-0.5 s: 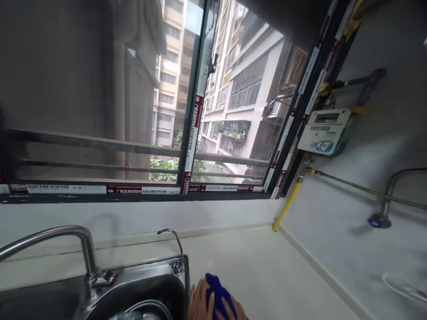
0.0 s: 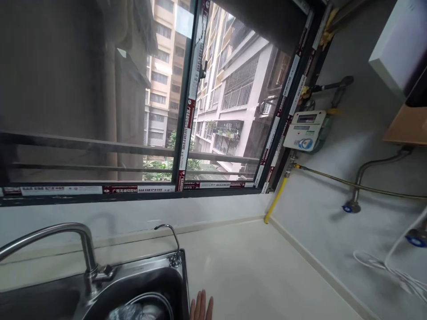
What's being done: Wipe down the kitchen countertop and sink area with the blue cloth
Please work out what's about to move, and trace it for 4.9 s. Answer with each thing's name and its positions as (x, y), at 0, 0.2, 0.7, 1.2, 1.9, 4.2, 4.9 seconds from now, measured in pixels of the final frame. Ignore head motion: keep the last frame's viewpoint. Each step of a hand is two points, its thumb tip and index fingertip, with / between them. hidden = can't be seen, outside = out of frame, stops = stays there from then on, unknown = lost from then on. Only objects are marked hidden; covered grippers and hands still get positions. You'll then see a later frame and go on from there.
blue cloth: hidden hidden outside (264, 251) (209, 266) outside outside

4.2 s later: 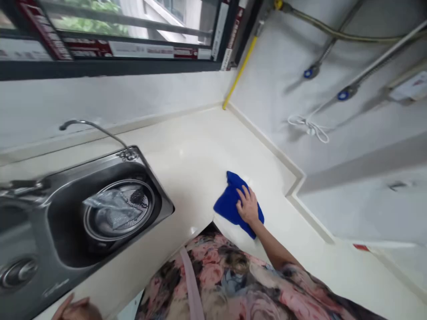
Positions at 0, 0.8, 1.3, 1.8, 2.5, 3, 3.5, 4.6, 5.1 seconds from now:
blue cloth: (238, 204) (273, 209) (275, 179) (278, 178) (244, 190) (208, 195) (189, 162) (122, 145) (137, 148)
right hand: (239, 201)/(236, 190) (271, 203)/(271, 194) (278, 175)/(286, 174) (280, 172)/(289, 173) (240, 184)/(244, 175) (204, 187)/(201, 175) (190, 155)/(185, 148) (185, 146)/(180, 142) (191, 148)/(187, 143)

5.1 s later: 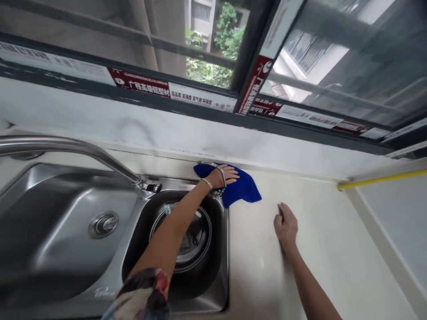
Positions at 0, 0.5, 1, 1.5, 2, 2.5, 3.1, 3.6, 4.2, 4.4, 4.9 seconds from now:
blue cloth: (232, 184) (189, 175) (166, 169) (141, 160) (150, 163) (201, 179) (207, 174) (186, 174) (198, 207) (213, 244) (257, 202)
left hand: (235, 178)/(238, 178) (190, 170)/(191, 167) (159, 162)/(157, 157) (128, 158)/(126, 157) (138, 158)/(135, 156) (207, 169)/(204, 165) (223, 173)/(222, 170) (195, 164)/(190, 162) (201, 191)/(198, 194) (217, 210)/(212, 212) (254, 193)/(245, 182)

